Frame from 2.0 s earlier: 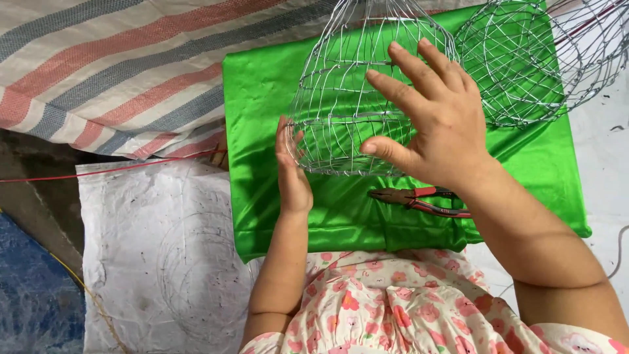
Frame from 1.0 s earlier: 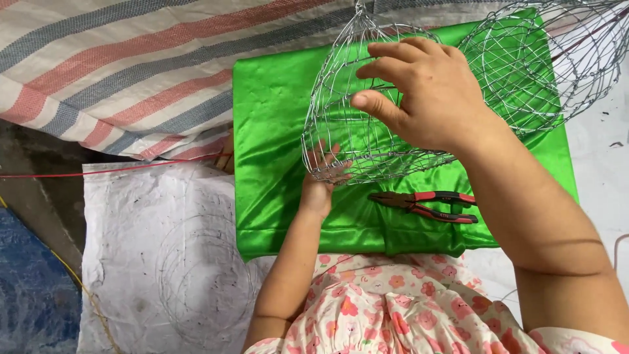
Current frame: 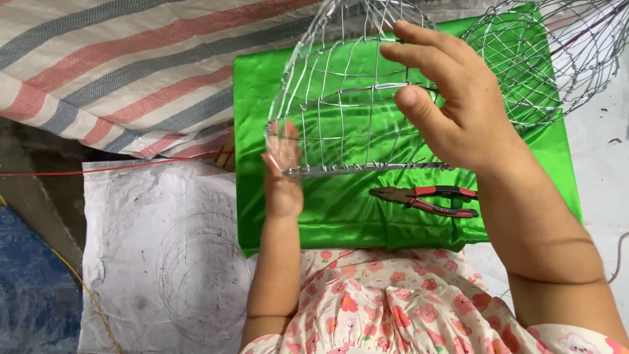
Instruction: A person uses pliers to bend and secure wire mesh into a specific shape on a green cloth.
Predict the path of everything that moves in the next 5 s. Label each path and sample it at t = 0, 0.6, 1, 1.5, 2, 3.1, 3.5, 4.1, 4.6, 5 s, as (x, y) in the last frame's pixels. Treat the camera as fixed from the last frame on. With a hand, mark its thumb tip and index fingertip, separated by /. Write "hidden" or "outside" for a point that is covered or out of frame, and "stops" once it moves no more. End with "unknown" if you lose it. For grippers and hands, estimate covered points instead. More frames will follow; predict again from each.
silver wire basket: (359, 98) (342, 108) (362, 112) (384, 114) (377, 121) (355, 95) (348, 97) (342, 97) stops
red and black pliers: (417, 198) (417, 198) (417, 198) (417, 198) (417, 198) (417, 198) (417, 198) (422, 200) (421, 206) (419, 211)
left hand: (267, 157)/(277, 122) (332, 167)/(277, 109) (388, 189)/(337, 117) (396, 187)/(362, 121) (390, 206)/(383, 184) (321, 161)/(265, 127) (327, 164)/(265, 137) (325, 155)/(276, 131) (322, 152)/(276, 128) (321, 150)/(275, 127)
right hand: (394, 94)/(386, 51) (401, 131)/(380, 62) (397, 153)/(389, 91) (430, 163)/(432, 100) (412, 221)/(443, 162) (401, 173)/(439, 111) (411, 193)/(429, 150) (415, 204)/(429, 183) stops

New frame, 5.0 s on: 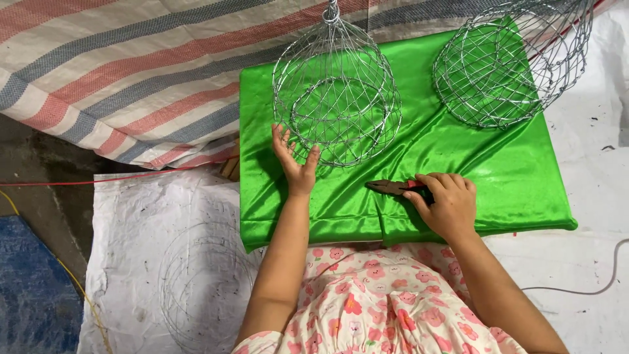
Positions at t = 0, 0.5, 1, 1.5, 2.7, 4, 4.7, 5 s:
silver wire basket: (337, 91) (337, 91) (337, 91) (337, 91) (337, 91) (351, 102) (377, 103) (379, 101)
red and black pliers: (410, 189) (408, 191) (407, 191) (406, 189) (393, 211) (385, 244) (429, 217) (407, 228)
left hand: (318, 145)/(275, 125) (318, 146)/(275, 126) (316, 144)/(272, 125) (315, 146)/(273, 127) (312, 169)/(285, 157) (323, 140)/(317, 136) (392, 170)/(359, 130) (383, 159)/(358, 120)
right hand: (407, 191)/(417, 175) (406, 193)/(416, 177) (404, 191)/(415, 176) (403, 192)/(415, 175) (389, 222)/(375, 217) (382, 260)/(366, 244) (421, 238)/(413, 209) (405, 248)/(388, 232)

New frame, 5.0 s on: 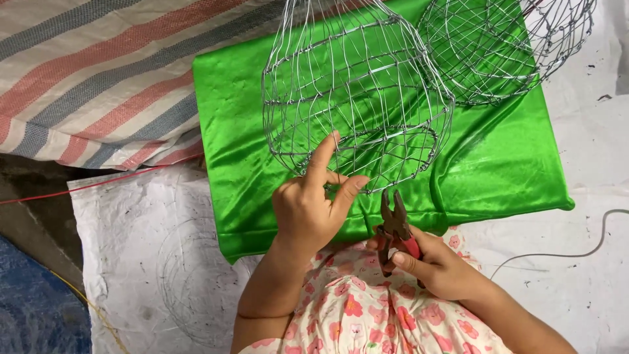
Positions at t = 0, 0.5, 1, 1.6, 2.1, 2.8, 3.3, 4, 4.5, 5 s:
silver wire basket: (356, 96) (353, 98) (351, 99) (355, 100) (359, 103) (349, 89) (359, 90) (365, 106) stops
red and black pliers: (397, 234) (384, 243) (385, 249) (380, 242) (391, 227) (387, 230) (411, 222) (445, 241) (436, 238) (431, 237)
left hand: (363, 173)/(328, 132) (357, 170)/(324, 130) (352, 169)/(321, 131) (352, 175)/(324, 135) (358, 177)/(328, 136) (346, 148)/(314, 107) (376, 151)/(341, 111) (400, 189)/(370, 163) (399, 196)/(373, 175) (401, 193)/(376, 173)
right hand: (395, 258)/(377, 237) (389, 268)/(361, 253) (400, 262)/(368, 264) (377, 261)/(366, 258) (383, 239)/(381, 220) (390, 255)/(364, 231) (417, 249)/(398, 237) (452, 272)/(436, 242) (436, 268)/(427, 232) (430, 261)/(426, 227)

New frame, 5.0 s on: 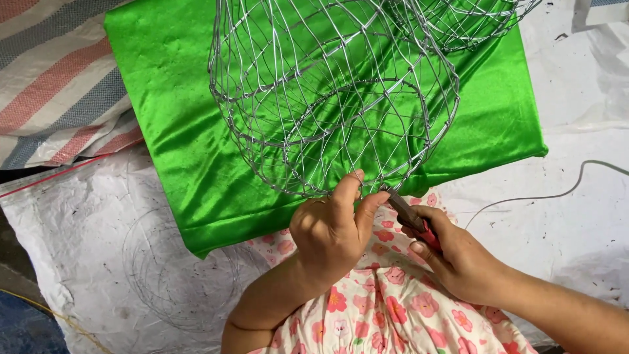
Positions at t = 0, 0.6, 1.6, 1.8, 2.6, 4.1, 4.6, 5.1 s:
silver wire basket: (331, 88) (327, 84) (326, 84) (343, 87) (320, 81) (321, 74) (332, 76) (330, 84)
red and black pliers: (415, 222) (404, 220) (426, 240) (431, 241) (424, 238) (413, 235) (417, 249) (426, 231)
left hand: (382, 187)/(352, 169) (372, 180)/(341, 161) (359, 179)/(320, 154) (377, 192)/(344, 166) (354, 177)/(316, 158) (345, 174)/(311, 143) (332, 182)/(306, 155) (341, 212)/(292, 173)
right hand: (415, 248)/(408, 211) (396, 243)/(392, 206) (448, 268)/(423, 253) (457, 268)/(420, 245) (447, 258)/(402, 230) (421, 249)/(387, 229) (437, 273)/(394, 245) (453, 258)/(404, 216)

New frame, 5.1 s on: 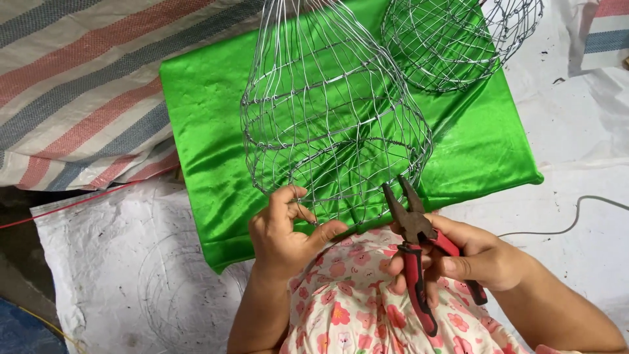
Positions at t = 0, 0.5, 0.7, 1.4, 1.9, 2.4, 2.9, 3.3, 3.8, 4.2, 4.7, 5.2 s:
silver wire basket: (334, 113) (329, 114) (329, 114) (327, 114) (322, 117) (318, 117) (302, 115) (306, 117) (308, 117) (308, 117) (312, 118) (319, 119)
red and black pliers: (421, 241) (418, 241) (414, 245) (419, 246) (415, 247) (412, 243) (411, 224) (402, 215) (403, 213) (402, 215) (406, 220) (419, 222)
left hand: (344, 224)/(300, 189) (345, 226)/(299, 195) (357, 229)/(309, 205) (361, 230)/(322, 217) (357, 231)/(317, 215) (354, 231)/(314, 216) (327, 223)/(287, 208) (337, 228)/(294, 209) (339, 228)/(296, 210) (337, 229)/(295, 211) (343, 228)/(299, 213) (355, 232)/(311, 214)
right hand: (444, 265)/(400, 228) (432, 267)/(393, 234) (432, 270)/(389, 232) (423, 264)/(397, 242) (423, 266)/(387, 240) (414, 260)/(394, 245) (410, 252)/(391, 220) (406, 240)/(391, 204) (406, 236)/(399, 196) (406, 235)/(400, 194) (396, 245)/(392, 209) (399, 248)/(401, 217)

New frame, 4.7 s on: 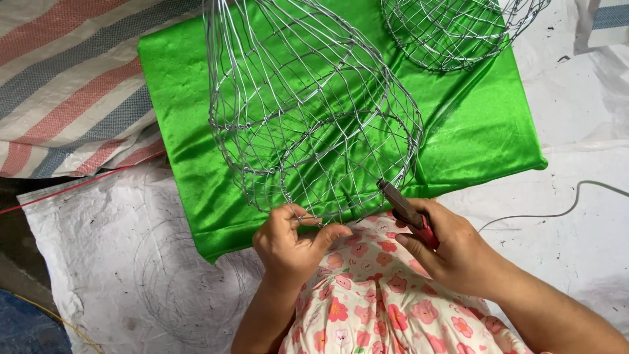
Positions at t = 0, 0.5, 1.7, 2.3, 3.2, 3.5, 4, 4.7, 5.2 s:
silver wire basket: (312, 108) (320, 110) (306, 115) (303, 116) (289, 118) (292, 120) (297, 117) (291, 115) (290, 116)
red and black pliers: (413, 217) (425, 219) (446, 238) (436, 237) (386, 250) (386, 249) (393, 246) stops
left hand: (346, 228)/(299, 212) (358, 232)/(312, 213) (335, 232)/(290, 210) (318, 237)/(276, 206) (301, 237)/(264, 211) (308, 237)/(270, 213) (320, 232)/(280, 212) (317, 237)/(281, 220) (316, 237)/(278, 221)
right hand: (401, 244)/(397, 206) (404, 246)/(407, 213) (422, 261)/(418, 262) (428, 262)/(406, 251) (399, 269)/(365, 261) (395, 273)/(367, 266) (401, 270)/(370, 260) (403, 270)/(368, 261) (395, 264)/(375, 262)

